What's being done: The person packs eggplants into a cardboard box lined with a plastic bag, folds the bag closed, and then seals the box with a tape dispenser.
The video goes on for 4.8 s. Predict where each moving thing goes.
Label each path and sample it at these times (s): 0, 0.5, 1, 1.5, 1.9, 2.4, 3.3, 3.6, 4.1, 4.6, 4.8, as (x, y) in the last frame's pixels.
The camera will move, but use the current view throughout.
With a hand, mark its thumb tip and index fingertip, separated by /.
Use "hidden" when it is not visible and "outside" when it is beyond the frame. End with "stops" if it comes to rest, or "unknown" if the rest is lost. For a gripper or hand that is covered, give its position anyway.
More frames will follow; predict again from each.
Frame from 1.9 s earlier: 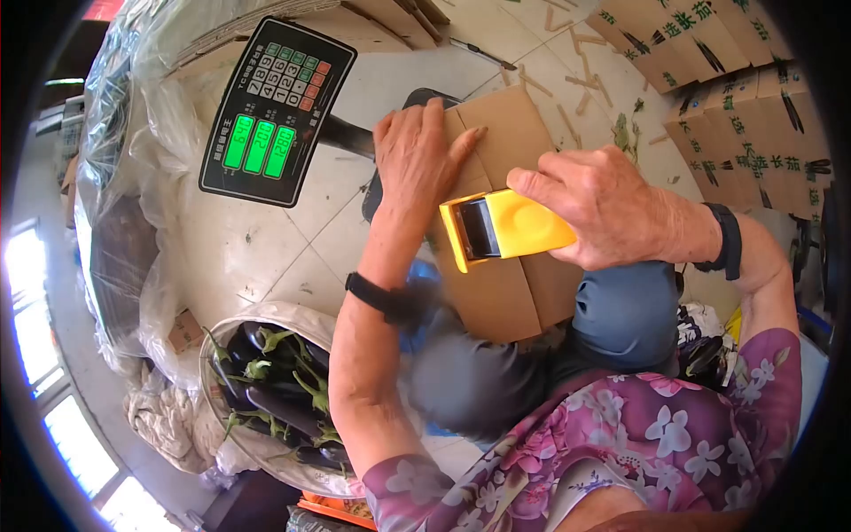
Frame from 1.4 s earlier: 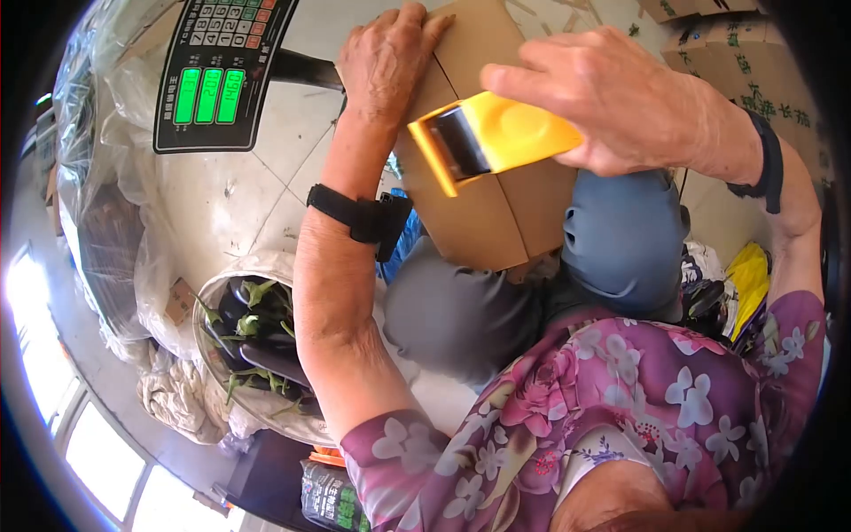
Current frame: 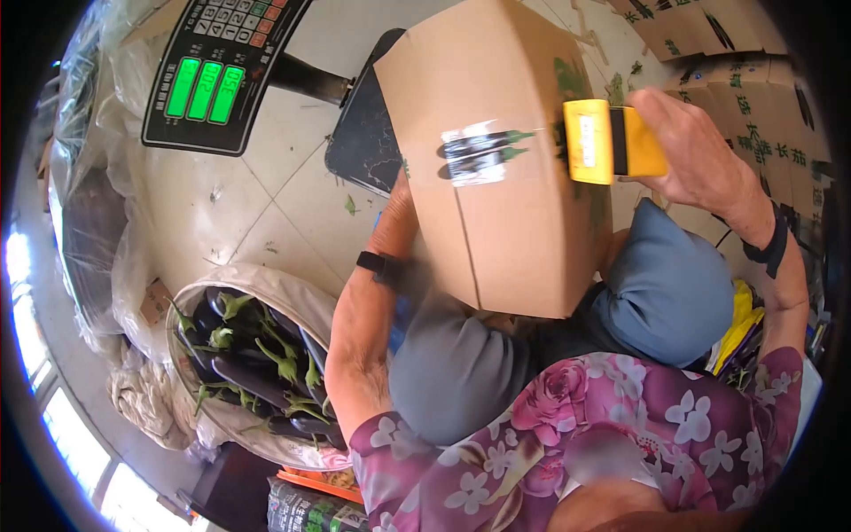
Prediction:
cardboard box with green vegetable print: (492, 160) (428, 229) (424, 193) (432, 177) (439, 175) (472, 189) (472, 189) (458, 175) (424, 157) stops
yellow tape dispenser: (614, 141) (405, 164) (589, 141) (561, 141) (592, 148) (508, 136) (475, 136) (455, 146) (589, 143) (626, 154) (582, 148)
left hand: (414, 150)/(437, 144) (356, 141)/(353, 122) (345, 141)/(343, 136) (337, 153)/(351, 152) (373, 168)/(411, 161) (351, 311)/(374, 291) (307, 219)/(306, 180) (376, 95)/(356, 90) (330, 116)/(336, 133) (324, 117)/(330, 138) (320, 116)/(333, 140)
right hand: (630, 165)/(630, 106) (465, 173)/(439, 118) (611, 160)/(608, 106) (575, 161)/(577, 115) (596, 163)/(594, 118) (555, 153)/(536, 92) (533, 140)/(519, 98) (515, 149)/(496, 104) (615, 162)/(618, 112) (629, 168)/(634, 136) (604, 163)/(601, 130)

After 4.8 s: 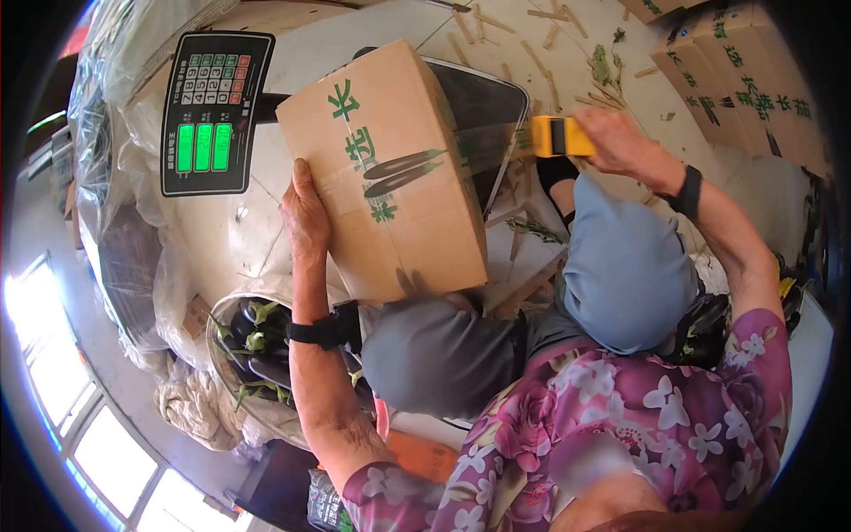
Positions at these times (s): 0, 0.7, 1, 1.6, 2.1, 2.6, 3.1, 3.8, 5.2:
cardboard box with green vegetable print: (386, 173) (442, 159) (455, 155) (509, 159) (425, 174) (397, 158) (414, 146) (424, 165) (438, 170)
yellow tape dispenser: (562, 136) (593, 68) (562, 17) (622, 107) (507, 75) (567, 105) (583, 75) (568, 133) (401, 207)
left hand: (298, 157)/(320, 168) (446, 130)/(378, 73) (543, 146)/(476, 54) (405, 212)/(439, 213) (329, 203)/(349, 186) (264, 209)/(286, 173) (297, 245)/(315, 223) (303, 193)/(330, 160) (336, 229)/(365, 213)
right hand: (588, 148)/(579, 115) (581, 64)/(588, 63) outside (624, 96)/(606, 97) (502, 58)/(486, 54) (586, 110)/(540, 61) (607, 47)/(561, 40) (564, 111)/(556, 105) (438, 241)/(380, 180)

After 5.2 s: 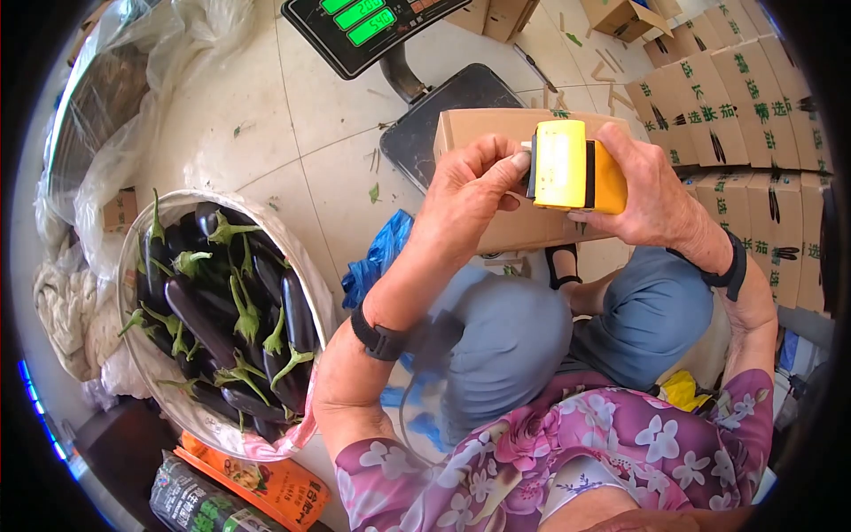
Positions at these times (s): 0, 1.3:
yellow tape dispenser: (578, 168) (536, 165)
left hand: (521, 148)/(533, 157) (381, 186)/(383, 197)
right hand: (580, 210)/(588, 138) (559, 192)/(558, 136)

